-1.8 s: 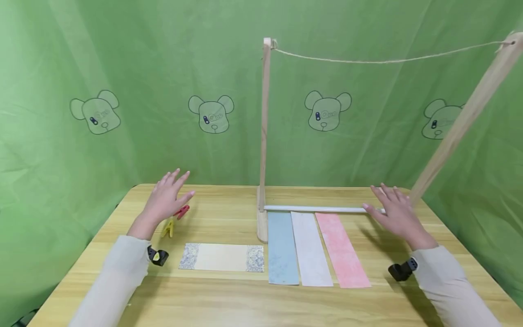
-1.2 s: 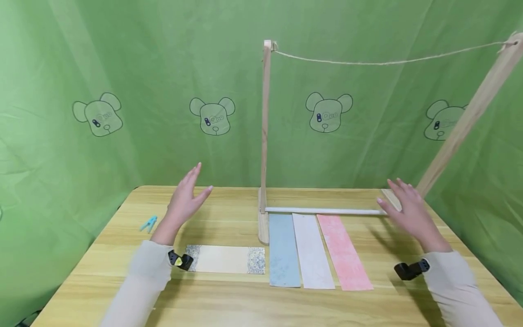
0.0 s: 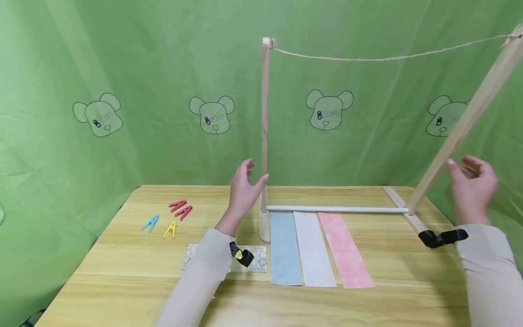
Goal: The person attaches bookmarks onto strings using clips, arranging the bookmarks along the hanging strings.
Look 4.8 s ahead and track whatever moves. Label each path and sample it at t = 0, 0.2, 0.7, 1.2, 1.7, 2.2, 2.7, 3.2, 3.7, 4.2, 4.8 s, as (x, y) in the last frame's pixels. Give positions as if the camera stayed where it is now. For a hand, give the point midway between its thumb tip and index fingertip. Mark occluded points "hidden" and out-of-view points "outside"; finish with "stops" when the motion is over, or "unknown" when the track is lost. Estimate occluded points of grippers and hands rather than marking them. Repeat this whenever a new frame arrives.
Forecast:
wooden rack with string: (337, 210) (337, 210) (338, 210) (338, 209) (337, 210) (327, 208) (316, 208) (303, 208) (290, 207) (284, 207) (281, 207)
left hand: (273, 166) (275, 164) (278, 165) (278, 167) (278, 167) (266, 167) (254, 168) (241, 168) (227, 168) (221, 168) (217, 168)
right hand: (463, 159) (460, 156) (448, 158) (450, 159) (451, 161) (437, 162) (423, 163) (407, 164) (389, 164) (382, 163) (378, 163)

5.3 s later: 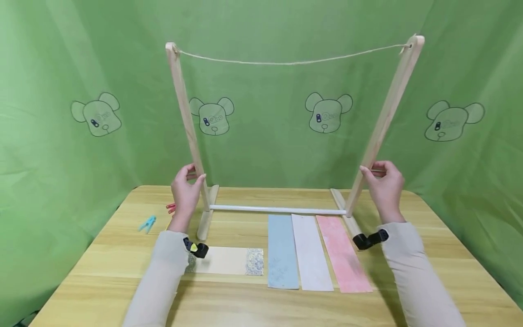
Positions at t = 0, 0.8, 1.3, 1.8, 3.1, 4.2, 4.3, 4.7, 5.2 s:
pink bookmark: (342, 253) (342, 253) (342, 253) (342, 253) (338, 252) (343, 249) (340, 241) (327, 218) (323, 190)
blue clip: (148, 223) (148, 223) (148, 223) (148, 223) (151, 223) (157, 209) (161, 205) (171, 195) (197, 180)
left hand: (214, 169) (200, 193) (182, 209) (158, 215) (163, 227) (165, 203) (168, 200) (180, 190) (210, 173)
right hand: (377, 166) (374, 204) (361, 240) (359, 257) (355, 251) (364, 244) (362, 237) (352, 219) (346, 195)

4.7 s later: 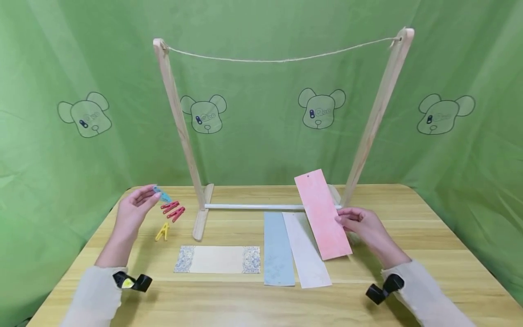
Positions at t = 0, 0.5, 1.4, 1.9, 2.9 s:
pink bookmark: (323, 214) (317, 186) (315, 155) (318, 137) (323, 119)
blue clip: (163, 194) (188, 178) (243, 130) (266, 97) (312, 41)
left hand: (174, 190) (203, 172) (258, 124) (283, 90) (327, 31)
right hand: (348, 214) (341, 190) (339, 162) (341, 145) (346, 127)

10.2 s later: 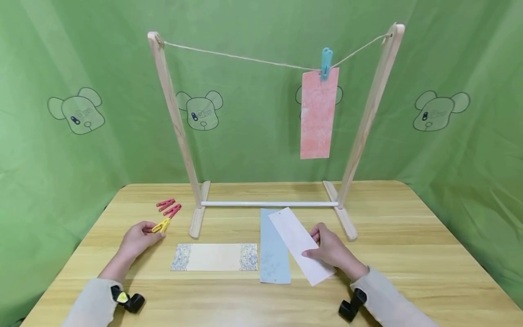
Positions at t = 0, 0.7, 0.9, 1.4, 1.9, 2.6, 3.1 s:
white bookmark: (302, 245) (309, 244) (309, 238) (295, 211) (281, 185) (283, 155) (280, 143)
yellow clip: (161, 225) (160, 210) (165, 205) (181, 189) (203, 168) (227, 128) (242, 89)
left hand: (175, 230) (173, 207) (178, 202) (193, 184) (213, 163) (239, 119) (255, 78)
right hand: (320, 243) (326, 231) (328, 226) (319, 208) (306, 186) (307, 161) (303, 150)

